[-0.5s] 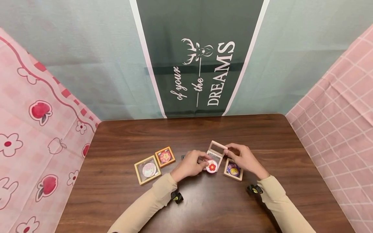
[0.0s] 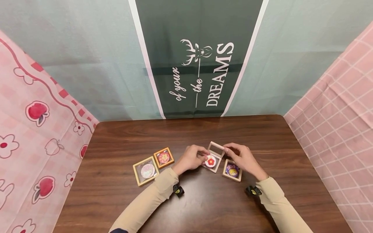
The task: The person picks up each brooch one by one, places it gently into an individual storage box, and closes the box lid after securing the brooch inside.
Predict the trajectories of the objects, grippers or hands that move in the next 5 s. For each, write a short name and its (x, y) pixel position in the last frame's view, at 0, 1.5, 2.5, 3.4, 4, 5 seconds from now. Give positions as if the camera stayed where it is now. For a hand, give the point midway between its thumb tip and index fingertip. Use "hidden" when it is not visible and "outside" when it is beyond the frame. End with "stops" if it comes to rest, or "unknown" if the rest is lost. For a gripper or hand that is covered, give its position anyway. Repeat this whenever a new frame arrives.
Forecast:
right hand: (228, 150) (229, 152) (229, 152) (225, 160) (221, 169) (220, 174)

